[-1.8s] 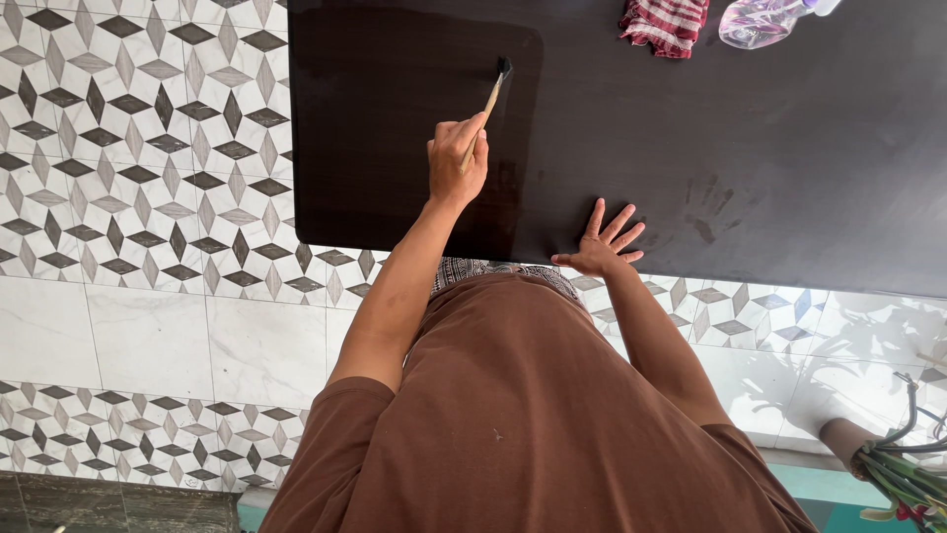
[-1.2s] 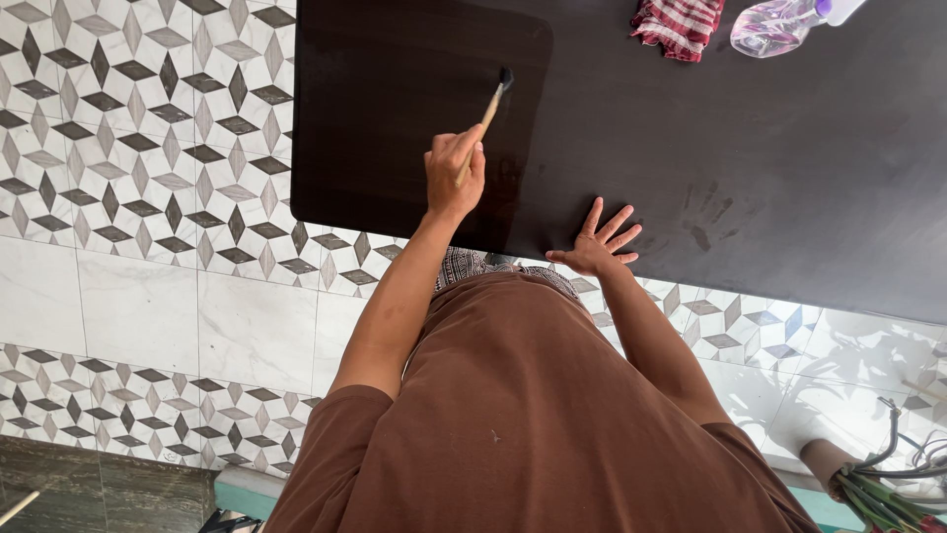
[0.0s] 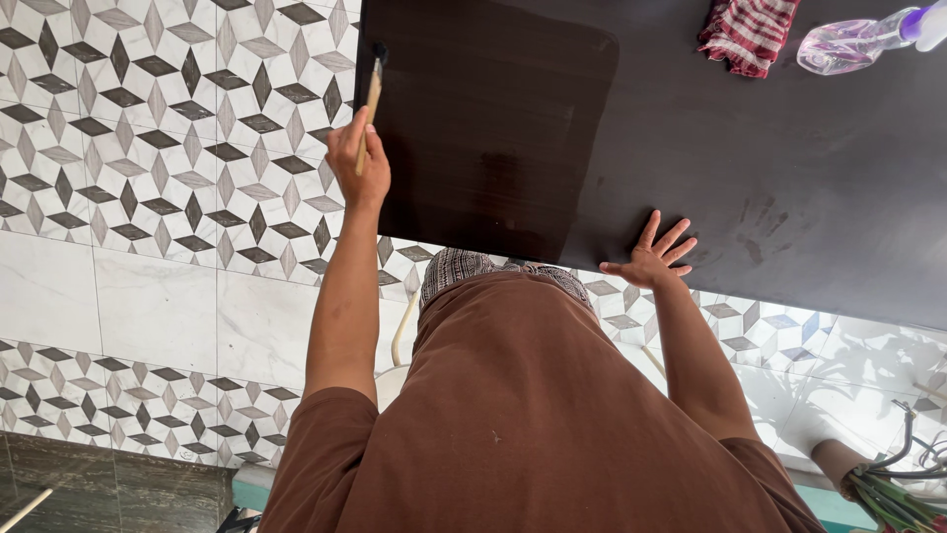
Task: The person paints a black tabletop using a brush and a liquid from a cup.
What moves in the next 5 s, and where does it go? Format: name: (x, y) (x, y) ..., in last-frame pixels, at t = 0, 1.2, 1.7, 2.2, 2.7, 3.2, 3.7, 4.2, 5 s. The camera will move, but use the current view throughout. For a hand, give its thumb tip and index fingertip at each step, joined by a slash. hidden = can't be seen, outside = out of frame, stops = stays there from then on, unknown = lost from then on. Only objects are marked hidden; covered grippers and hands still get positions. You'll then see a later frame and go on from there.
wooden-handled paintbrush: (371, 107) (534, 92) (576, 96) (560, 82) (498, 74) (425, 61) (365, 63) (353, 83) (409, 126)
left hand: (370, 128)/(365, 109) (531, 113)/(535, 95) (570, 118)/(575, 101) (557, 107)/(558, 85) (499, 93)/(498, 74) (427, 83)/(423, 64) (368, 82)/(363, 64) (355, 104)/(351, 84) (407, 148)/(404, 130)

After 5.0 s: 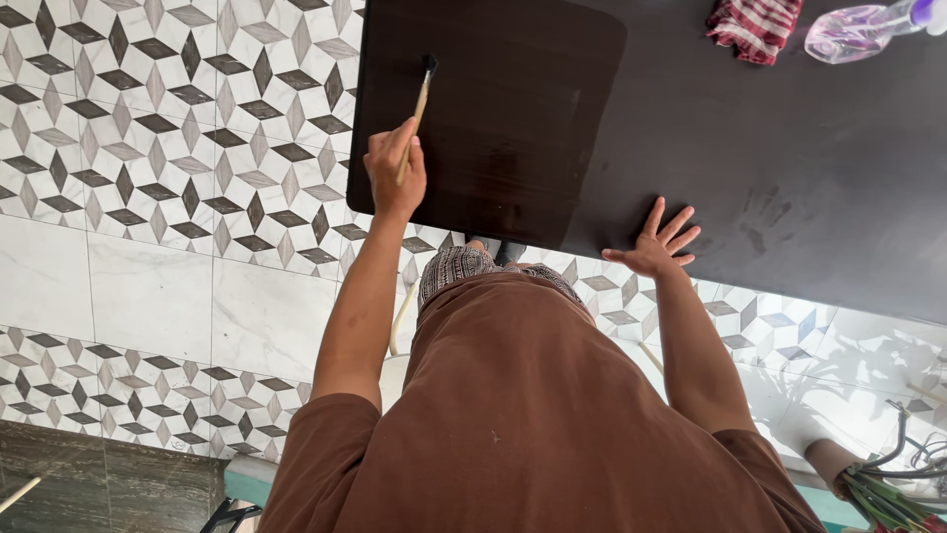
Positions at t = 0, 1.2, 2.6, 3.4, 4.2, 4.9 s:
wooden-handled paintbrush: (417, 117) (527, 132) (382, 82) (471, 105) (556, 115) (517, 142)
left hand: (415, 140)/(412, 121) (520, 155)/(523, 133) (381, 99)/(381, 83) (467, 127)/(468, 107) (552, 133)/(557, 116) (511, 165)/(514, 148)
right hand: (602, 255)/(665, 201) (591, 244)/(653, 189) (626, 249)/(669, 223) (634, 260)/(679, 231) (610, 264)/(660, 219) (590, 256)/(645, 211)

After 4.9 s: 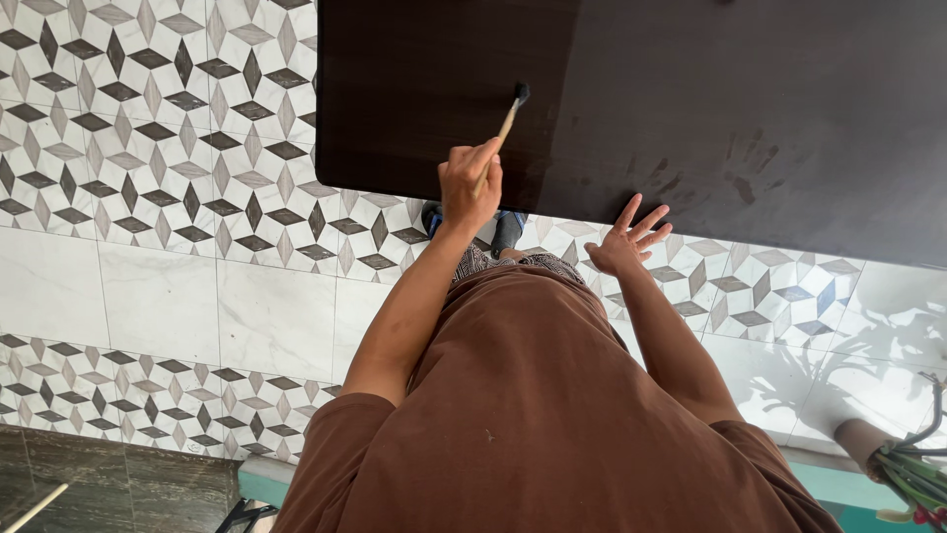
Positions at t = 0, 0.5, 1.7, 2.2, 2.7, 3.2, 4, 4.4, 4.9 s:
wooden-handled paintbrush: (502, 135) (403, 122) (485, 137) (474, 130) (388, 66) (372, 54) (416, 64) (464, 101) (500, 60)
left hand: (497, 158)/(498, 141) (404, 141)/(399, 123) (477, 146)/(481, 131) (466, 143)/(471, 130) (387, 80)/(386, 60) (366, 76)/(365, 53) (402, 71)/(411, 58) (446, 90)/(458, 91) (486, 63)/(498, 61)
right hand: (588, 245)/(641, 197) (594, 245)/(649, 200) (599, 242)/(662, 203) (585, 248)/(647, 206) (576, 255)/(641, 215) (612, 243)/(661, 211) (613, 200)/(664, 208) (605, 202)/(656, 211) (598, 203)/(652, 213)

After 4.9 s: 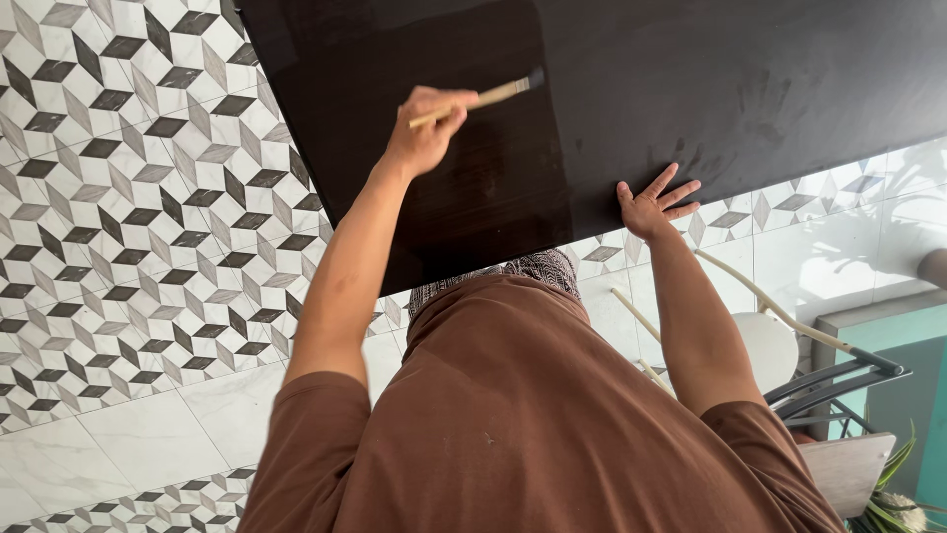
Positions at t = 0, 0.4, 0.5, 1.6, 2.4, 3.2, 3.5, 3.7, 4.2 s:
wooden-handled paintbrush: (478, 101) (470, 48) (475, 47) (516, 164) (529, 174) (535, 155) (485, 174) (415, 189) (455, 192)
left hand: (467, 110)/(477, 102) (463, 62)/(471, 50) (468, 59)/(475, 46) (509, 172)/(514, 163) (522, 185)/(525, 173) (541, 173)/(534, 157) (484, 188)/(475, 176) (420, 200)/(411, 189) (457, 212)/(450, 198)
right hand: (619, 183)/(677, 169) (618, 186)/(676, 173) (619, 186)/(676, 174) (627, 177)/(683, 161) (638, 167)/(698, 148) (645, 159)/(707, 139) stops

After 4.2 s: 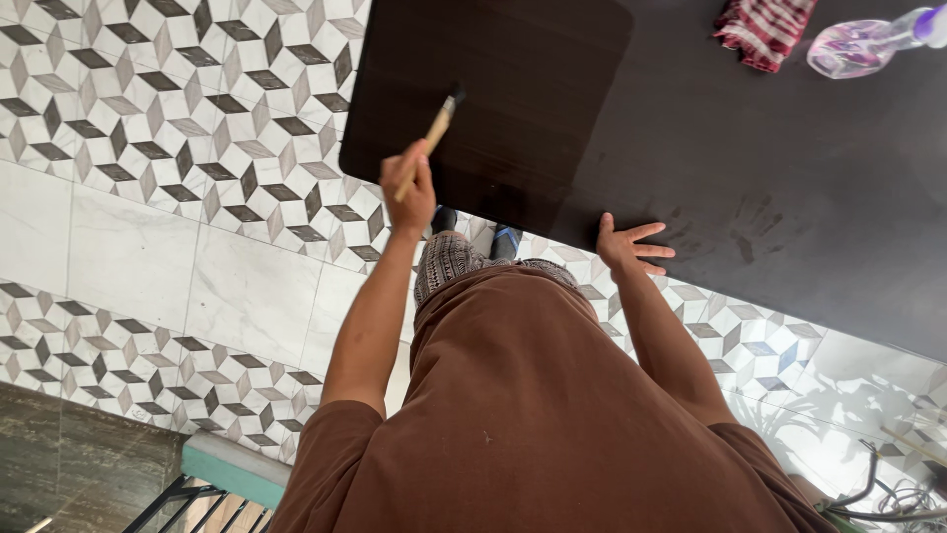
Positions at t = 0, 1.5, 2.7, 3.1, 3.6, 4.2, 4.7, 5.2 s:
wooden-handled paintbrush: (431, 139) (391, 52) (422, 118) (472, 128) (458, 132) (485, 138) (514, 145) (498, 148)
left hand: (422, 158)/(423, 142) (388, 74)/(386, 54) (420, 139)/(419, 120) (465, 147)/(466, 129) (456, 153)/(457, 137) (483, 156)/(488, 140) (503, 161)/(512, 146) (493, 142)/(498, 142)
right hand: (606, 213)/(663, 226) (621, 224)/(661, 244) (612, 223)/(658, 204) (612, 228)/(643, 197) (616, 211)/(670, 192) (600, 214)/(659, 192) (589, 219)/(653, 197) (579, 230)/(644, 211)

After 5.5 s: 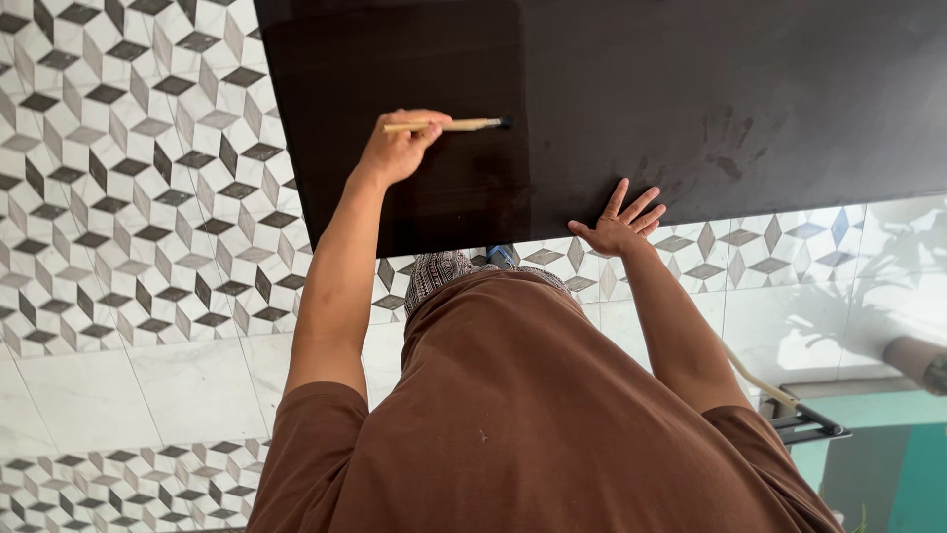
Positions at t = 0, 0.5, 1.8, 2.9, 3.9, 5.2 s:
wooden-handled paintbrush: (448, 126) (433, 89) (437, 38) (463, 132) (494, 198) (460, 137)
left hand: (440, 125)/(447, 121) (423, 89)/(432, 84) (429, 43)/(438, 36) (454, 136)/(462, 130) (490, 200)/(494, 198) (459, 141)/(465, 139)
right hand: (570, 226)/(627, 182) (561, 229)/(618, 187) (550, 227)/(606, 185) (561, 219)/(617, 175) (593, 193)/(634, 148) (606, 263)/(624, 253)

